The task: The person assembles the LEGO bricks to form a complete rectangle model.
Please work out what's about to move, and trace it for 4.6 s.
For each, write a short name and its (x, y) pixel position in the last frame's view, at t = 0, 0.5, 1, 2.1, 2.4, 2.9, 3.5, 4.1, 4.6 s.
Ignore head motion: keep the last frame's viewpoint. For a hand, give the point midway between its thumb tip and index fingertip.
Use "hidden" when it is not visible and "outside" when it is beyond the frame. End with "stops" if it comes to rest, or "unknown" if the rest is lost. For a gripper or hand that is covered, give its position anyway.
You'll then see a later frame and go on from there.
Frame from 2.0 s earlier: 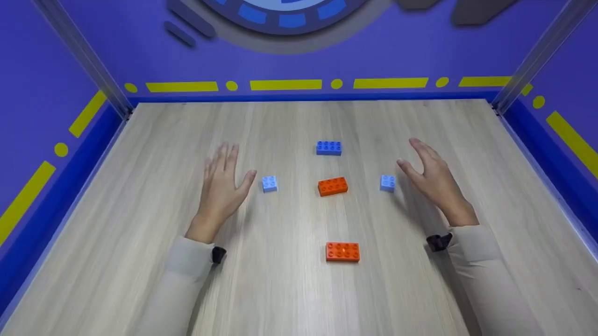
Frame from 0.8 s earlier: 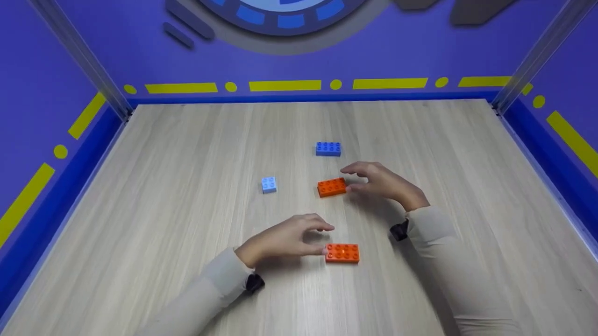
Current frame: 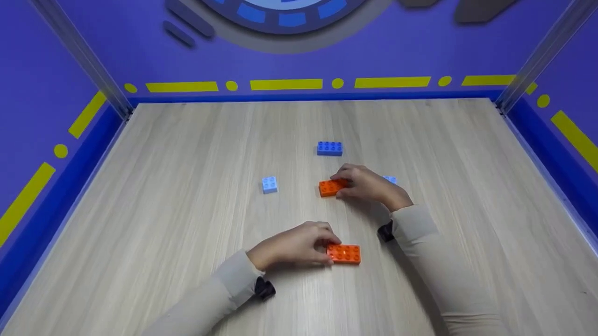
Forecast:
orange 2x4 brick: (344, 254) (342, 253) (339, 249) (329, 238) (326, 235) (323, 232) (319, 226) (315, 220) (314, 217)
orange 2x4 brick: (332, 188) (332, 188) (333, 188) (335, 192) (336, 194) (338, 196) (339, 199) (342, 203) (344, 208)
left hand: (340, 258) (337, 257) (334, 253) (324, 242) (322, 239) (319, 235) (316, 229) (312, 222) (311, 219)
right hand: (336, 192) (337, 193) (337, 193) (339, 198) (340, 200) (343, 203) (344, 205) (346, 210) (349, 214)

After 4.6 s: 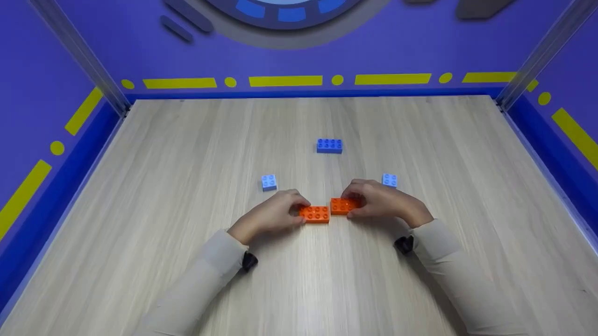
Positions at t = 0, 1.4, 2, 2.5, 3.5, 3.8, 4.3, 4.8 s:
right hand: (349, 212) (348, 218) (350, 219) (350, 219) (348, 193) (347, 173) (345, 156) (343, 150)

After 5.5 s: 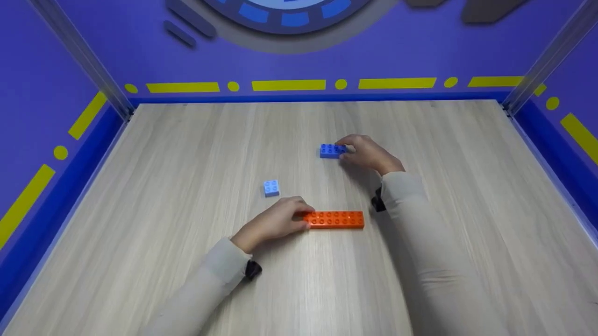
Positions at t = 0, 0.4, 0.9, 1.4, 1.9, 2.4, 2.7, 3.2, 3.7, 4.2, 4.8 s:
blue 2x4 brick: (333, 151) (332, 151) (332, 152) (333, 155) (334, 161) (334, 169) (334, 174) (333, 181) (333, 186) (334, 195) (333, 208)
right hand: (341, 156) (339, 157) (340, 158) (340, 161) (341, 166) (344, 173) (344, 178) (343, 184) (343, 192) (345, 200) (344, 211)

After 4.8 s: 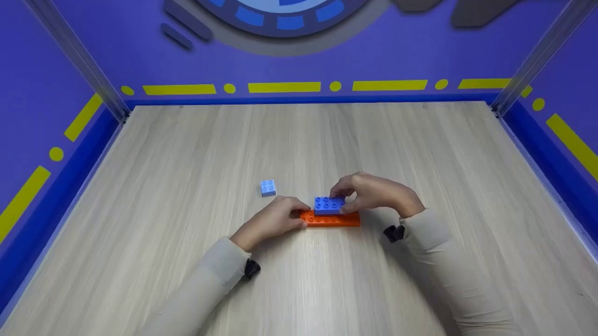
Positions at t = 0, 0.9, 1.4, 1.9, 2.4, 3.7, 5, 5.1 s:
left hand: (312, 220) (312, 220) (312, 220) (313, 220) (312, 220) (313, 221) (286, 191) (284, 190)

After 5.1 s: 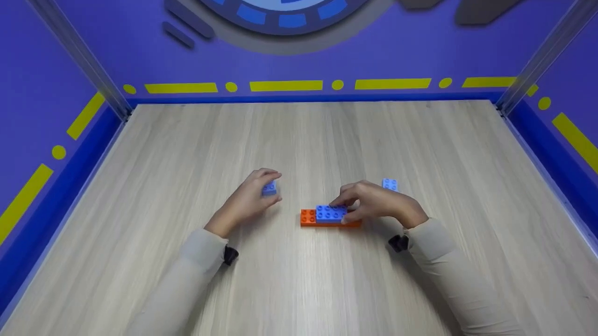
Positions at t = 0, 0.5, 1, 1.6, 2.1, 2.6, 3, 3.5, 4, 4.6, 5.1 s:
light blue 2x2 brick: (270, 188) (269, 187) (270, 187) (270, 189) (272, 189) (280, 190) (286, 192) (294, 196) (300, 203) (306, 210) (307, 211)
left hand: (285, 189) (278, 188) (276, 190) (275, 192) (278, 193) (286, 194) (291, 196) (298, 201) (306, 208) (311, 214) (313, 216)

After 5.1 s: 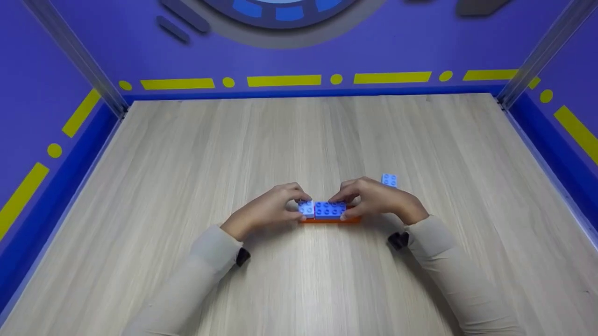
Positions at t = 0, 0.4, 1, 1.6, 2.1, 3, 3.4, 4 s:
right hand: (338, 215) (338, 214) (338, 215) (338, 215) (338, 215) (339, 215) (340, 211) (359, 193)

